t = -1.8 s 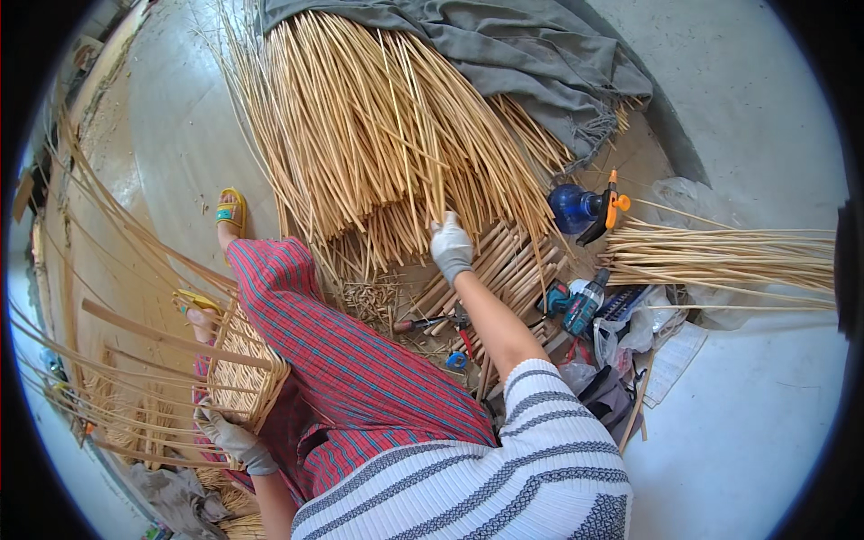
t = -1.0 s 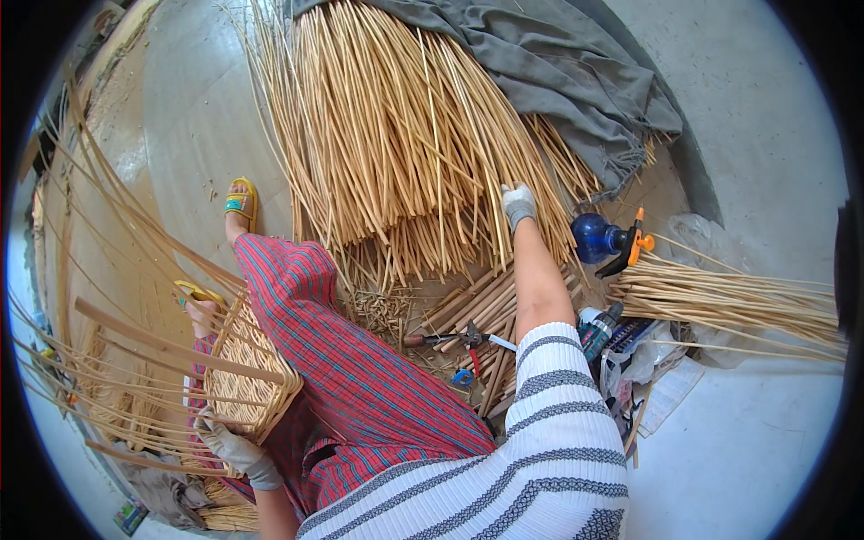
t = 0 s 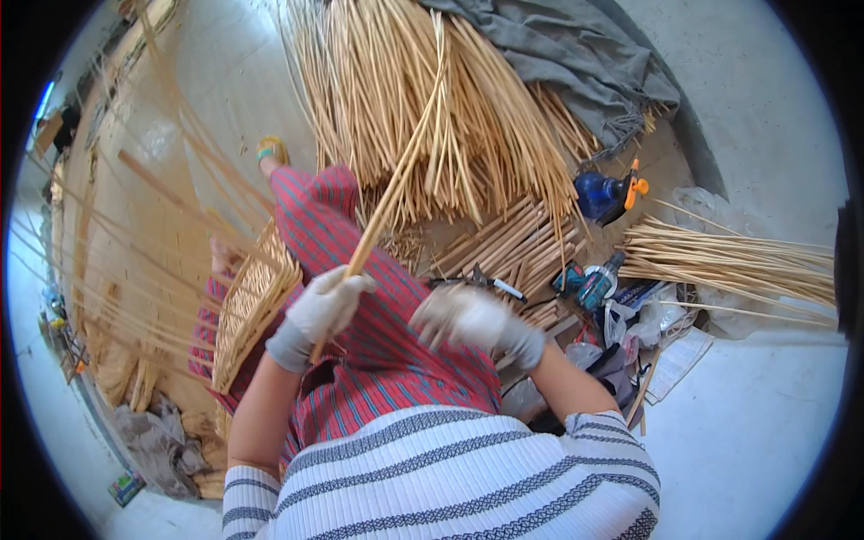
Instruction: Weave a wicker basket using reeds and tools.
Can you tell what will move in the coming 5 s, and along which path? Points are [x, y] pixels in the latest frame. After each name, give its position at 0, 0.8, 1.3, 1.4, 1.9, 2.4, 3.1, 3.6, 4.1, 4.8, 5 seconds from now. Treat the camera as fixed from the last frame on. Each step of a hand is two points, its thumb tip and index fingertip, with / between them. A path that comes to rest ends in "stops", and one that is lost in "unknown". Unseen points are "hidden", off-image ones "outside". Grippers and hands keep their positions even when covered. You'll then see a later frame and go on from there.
small bunch of long reeds: [391, 196] [429, 191] [438, 183] [439, 182] [440, 178] [439, 175] [440, 182] [441, 183] [434, 174] [400, 194] [397, 205]
left hand: [362, 277]/[371, 286] [386, 314]/[396, 313] [390, 319]/[401, 316] [390, 321]/[403, 316] [393, 321]/[404, 317] [394, 323]/[405, 318] [394, 323]/[406, 319] [395, 324]/[406, 318] [391, 314]/[405, 311] [400, 276]/[409, 286] [403, 288]/[409, 292]
right hand: [435, 319]/[422, 326] [533, 158]/[538, 150] [521, 159]/[534, 155] [523, 159]/[536, 159] [524, 165]/[532, 157] [520, 165]/[520, 157] [518, 172]/[527, 161] [538, 180]/[545, 174] [536, 176]/[541, 166] [359, 324]/[379, 327] [381, 322]/[395, 333]

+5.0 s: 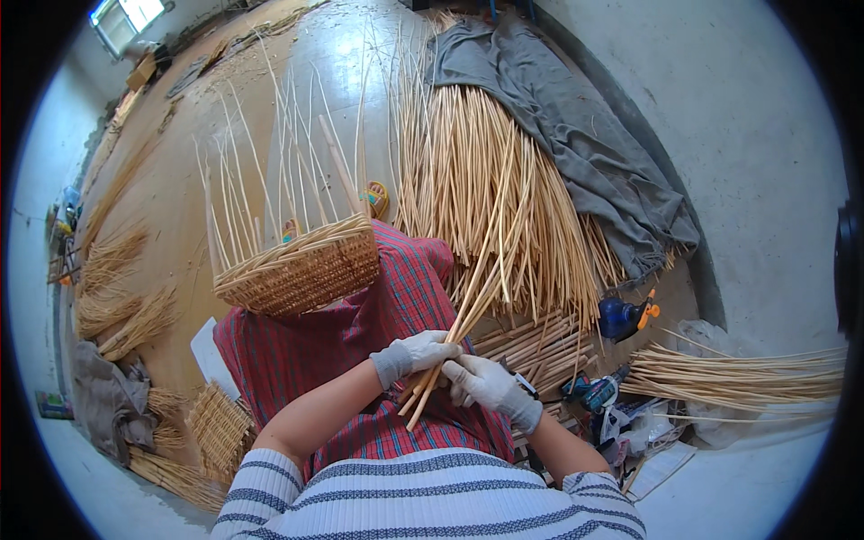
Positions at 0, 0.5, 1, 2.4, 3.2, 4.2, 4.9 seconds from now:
small bunch of long reeds: [481, 283] [486, 278] [486, 277] hidden [399, 229] [429, 246] [425, 245]
right hand: [446, 369]/[447, 384] [496, 283]/[508, 269] [520, 281]/[507, 278] [523, 267]/[519, 273] [564, 305]/[570, 281] [530, 330]/[539, 318] [565, 317]/[564, 325]

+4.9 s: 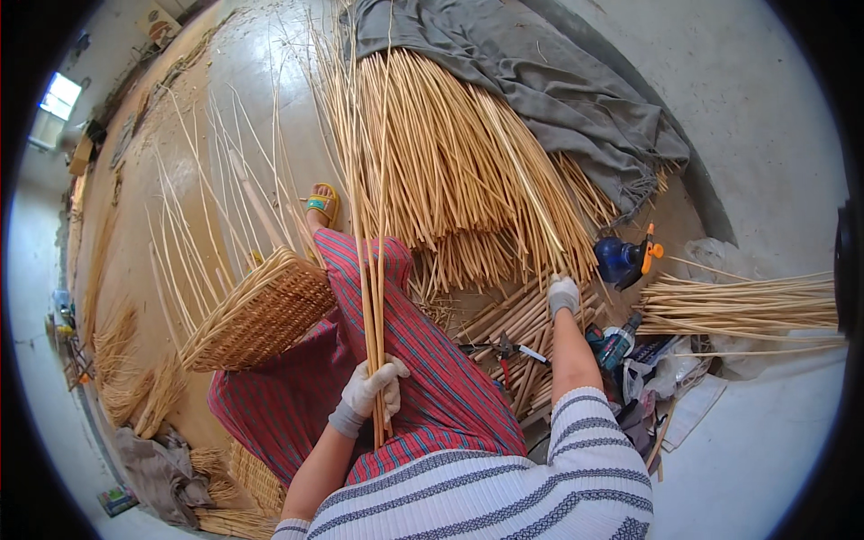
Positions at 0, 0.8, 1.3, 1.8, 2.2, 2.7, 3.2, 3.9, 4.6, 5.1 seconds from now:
small bunch of long reeds: [370, 256] [371, 260] [375, 258] [376, 258] [384, 222] [374, 218] [388, 247] [376, 259] [378, 251] [380, 250]
left hand: [393, 365]/[403, 373] [390, 360]/[401, 370] [397, 364]/[407, 371] [401, 367]/[411, 375] [416, 358]/[419, 365] [404, 360]/[416, 372] [408, 364]/[416, 370] [394, 367]/[410, 374] stops
right hand: [559, 273]/[560, 280] [573, 336]/[576, 336] [556, 298]/[560, 293] [524, 239]/[523, 242] [527, 225]/[530, 223] [514, 216]/[515, 213] [490, 238]/[490, 235] [543, 236]/[539, 235] [543, 222]/[544, 221] [523, 212]/[524, 210]

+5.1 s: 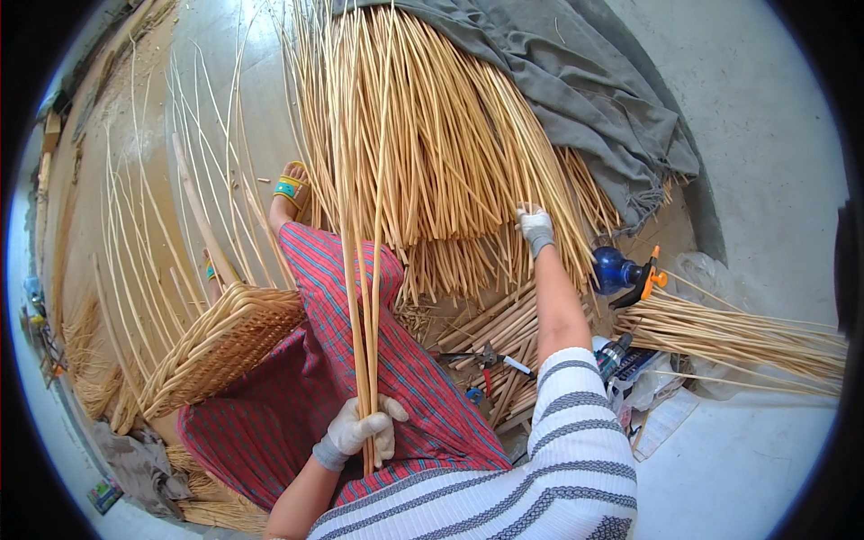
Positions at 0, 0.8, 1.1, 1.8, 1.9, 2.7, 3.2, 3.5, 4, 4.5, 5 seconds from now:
small bunch of long reeds: [360, 270] [364, 280] [362, 283] [361, 280] [361, 279] [344, 295] [338, 317] [341, 318] [322, 313] [319, 287] [310, 281]
single long reed: hidden hidden hidden [519, 188] [516, 184] [427, 308] hidden [192, 478] hidden hidden hidden
left hand: [384, 417]/[401, 417] [386, 417]/[403, 417] [383, 417]/[401, 417] [381, 415]/[401, 416] [381, 415]/[401, 414] [377, 411]/[394, 405] [367, 422]/[380, 416] [365, 425]/[376, 419] [363, 397]/[373, 375] [354, 384]/[370, 366] [349, 387]/[366, 372]
right hand: [518, 208]/[518, 205] [579, 233]/[581, 232] [562, 246]/[559, 243] [541, 250]/[536, 251] [537, 252]/[531, 253] [416, 397]/[370, 386] outside [244, 517]/[232, 507] [414, 378]/[416, 370] [559, 242]/[556, 236] [563, 239]/[582, 220]

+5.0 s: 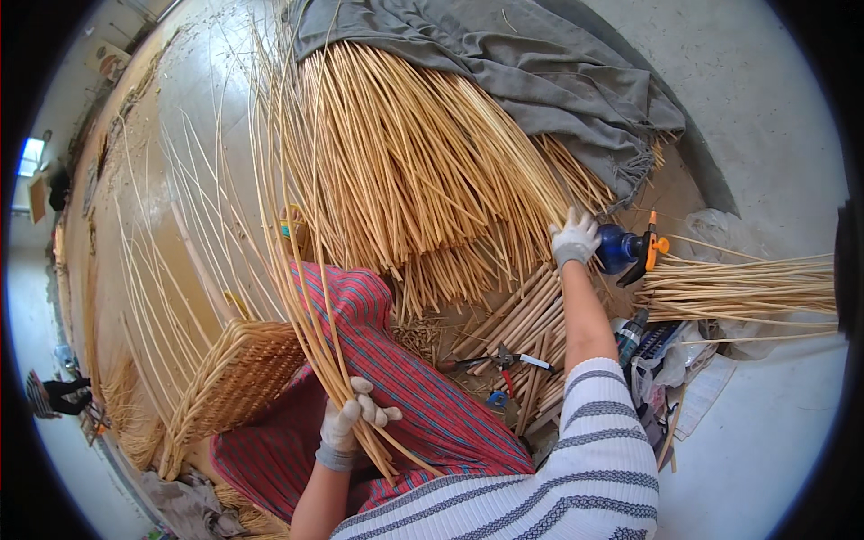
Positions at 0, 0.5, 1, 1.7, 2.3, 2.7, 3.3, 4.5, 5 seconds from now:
single long reed: hidden hidden hidden hidden hidden hidden hidden [507, 180] [492, 207]
right hand: [557, 227]/[572, 203] [497, 264]/[510, 234] [551, 233]/[571, 221] [538, 241]/[542, 230] [545, 236]/[556, 227] [543, 240]/[552, 232] [517, 253]/[519, 247] [531, 236]/[533, 239] [513, 280]/[494, 293]

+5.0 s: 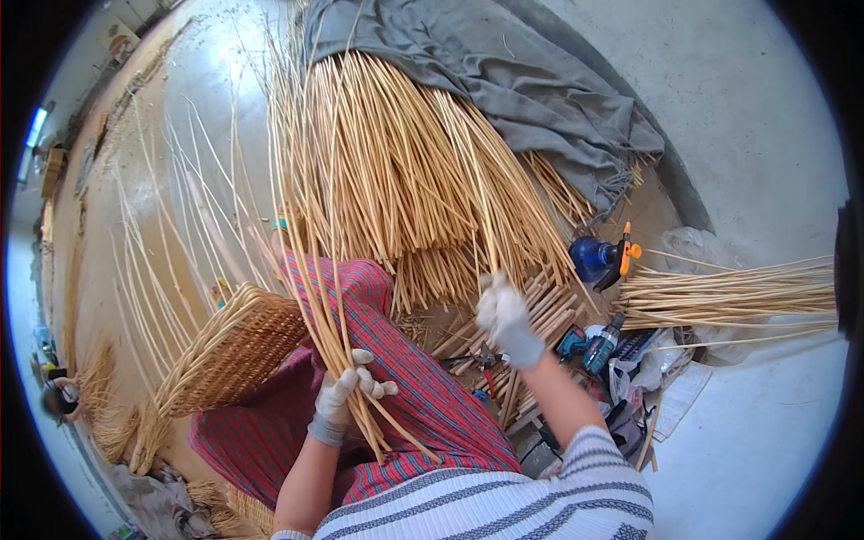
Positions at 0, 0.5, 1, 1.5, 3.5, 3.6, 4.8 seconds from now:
small bunch of long reeds: [315, 290] [311, 318] [312, 325] [321, 305] [322, 299] [322, 301] [312, 283]
single long reed: [483, 209] [236, 507] [268, 324] hidden hidden hidden hidden
left hand: [346, 371]/[366, 355] [334, 377]/[355, 359] [343, 385]/[354, 366] [367, 380]/[370, 357] stops
right hand: [499, 276]/[482, 287] [276, 513]/[257, 503] [360, 400]/[347, 406] [432, 338]/[434, 332] [533, 273]/[534, 269] [538, 273]/[540, 268] [517, 248]/[526, 224]

